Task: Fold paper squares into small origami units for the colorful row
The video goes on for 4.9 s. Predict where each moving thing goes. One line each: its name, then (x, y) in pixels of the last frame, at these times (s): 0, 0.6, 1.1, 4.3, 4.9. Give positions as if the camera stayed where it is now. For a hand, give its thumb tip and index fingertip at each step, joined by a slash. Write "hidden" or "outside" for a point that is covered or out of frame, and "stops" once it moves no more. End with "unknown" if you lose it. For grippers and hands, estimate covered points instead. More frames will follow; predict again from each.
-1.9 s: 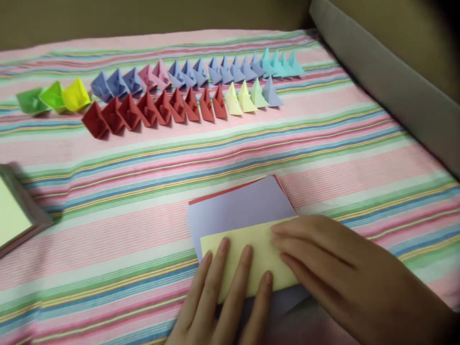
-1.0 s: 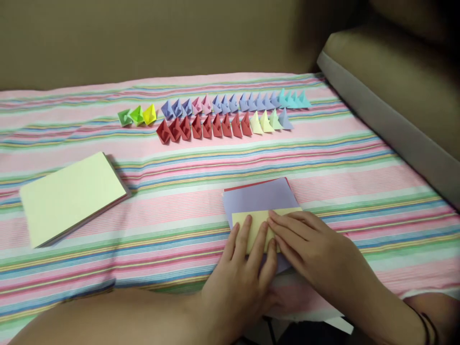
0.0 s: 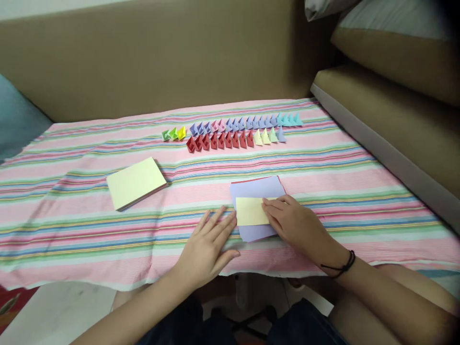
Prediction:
left hand: (238, 251)/(240, 220) (239, 250)/(241, 226) (257, 221)/(264, 212) (252, 217)/(262, 209) (256, 222)/(262, 209)

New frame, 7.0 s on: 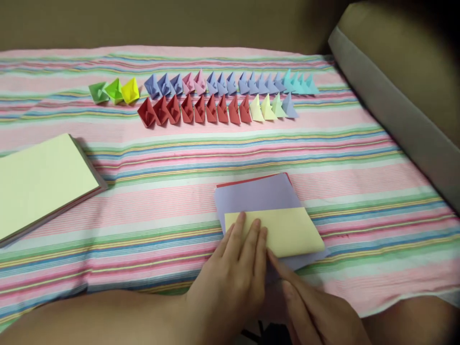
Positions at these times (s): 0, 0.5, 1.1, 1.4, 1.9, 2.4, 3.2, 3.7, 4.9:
left hand: (261, 263)/(267, 233) (253, 256)/(265, 230) (248, 253)/(265, 228) (249, 251)/(266, 229) (240, 245)/(259, 235) (240, 247)/(256, 238) (243, 252)/(261, 235) (247, 257)/(262, 237) unknown
right hand: (279, 287)/(258, 252) (299, 286)/(279, 250) (337, 290)/(322, 255) (318, 282)/(308, 253) (264, 257)/(274, 239) (242, 259)/(268, 232) (283, 294)/(270, 256) (354, 290)/(338, 251) unknown

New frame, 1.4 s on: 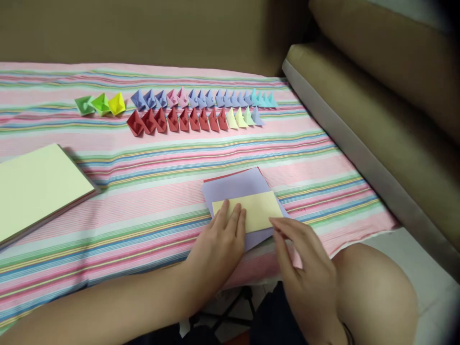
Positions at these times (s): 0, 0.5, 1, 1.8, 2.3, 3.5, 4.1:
pale yellow paper square: (247, 214) (249, 216) (248, 218) (249, 217) (249, 215) hidden outside
left hand: (233, 229)/(246, 212) (226, 226)/(241, 218) (226, 228)/(239, 220) (229, 232)/(242, 218) (232, 234)/(243, 218) unknown
right hand: (281, 238)/(274, 220) (245, 231)/(252, 217) (228, 235)/(247, 213) (260, 254)/(250, 232) (306, 241)/(297, 219) unknown

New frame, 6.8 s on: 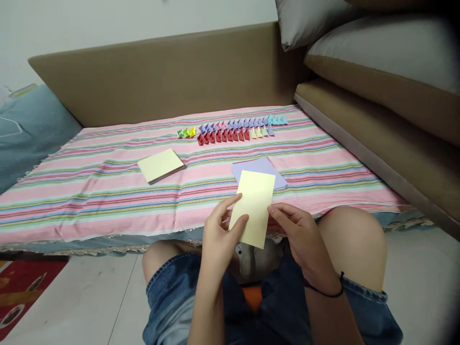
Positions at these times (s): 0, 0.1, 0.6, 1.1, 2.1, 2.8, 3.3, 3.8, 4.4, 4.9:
pale yellow paper square: (252, 208) (252, 208) (254, 207) (256, 214) (263, 237) (264, 230) (260, 230) (260, 226) (271, 213) (257, 219)
left hand: (248, 215)/(242, 196) (255, 219)/(246, 195) (245, 208)/(251, 200) (250, 207)/(246, 198) (265, 244)/(266, 217) (258, 227)/(262, 228) (254, 222)/(257, 225) (248, 216)/(251, 219) (224, 210)/(228, 212) (251, 216)/(254, 217)
right hand: (268, 209)/(262, 209) (266, 211)/(263, 211) (270, 208)/(270, 204) (264, 212)/(262, 204) (273, 225)/(263, 212) (274, 224)/(272, 223) (267, 221)/(261, 225) (274, 215)/(268, 212) (295, 203)/(290, 206) (264, 214)/(261, 217)

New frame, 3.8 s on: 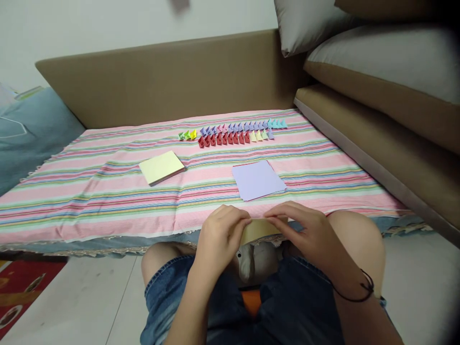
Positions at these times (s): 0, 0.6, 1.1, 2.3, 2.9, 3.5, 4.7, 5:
pale yellow paper square: (259, 229) (270, 217) (256, 222) (261, 173) (258, 157) (271, 150) (259, 148) (261, 148)
left hand: (247, 220)/(251, 223) (224, 213)/(228, 215) (250, 219)/(253, 220) (234, 162)/(236, 160) (259, 148)/(259, 154) (243, 140)/(243, 142) (256, 149)/(256, 144) (254, 148)/(254, 145)
right hand: (273, 219)/(268, 215) (293, 207)/(289, 210) (263, 217)/(260, 220) (274, 163)/(271, 167) (277, 144)/(274, 146) (282, 138)/(284, 146) (265, 147)/(261, 150) (268, 147)/(264, 150)

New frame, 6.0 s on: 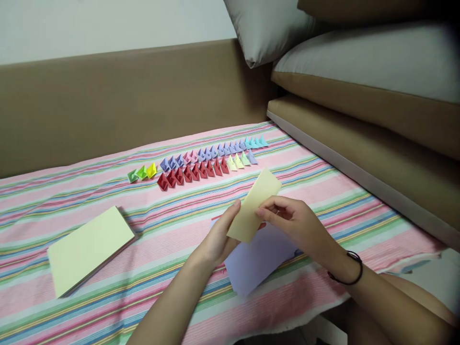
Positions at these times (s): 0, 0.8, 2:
left hand: (241, 200)/(263, 210) (243, 207)/(264, 213) (234, 196)/(243, 193)
right hand: (258, 211)/(258, 218) (261, 205)/(260, 214) (277, 196)/(278, 206)

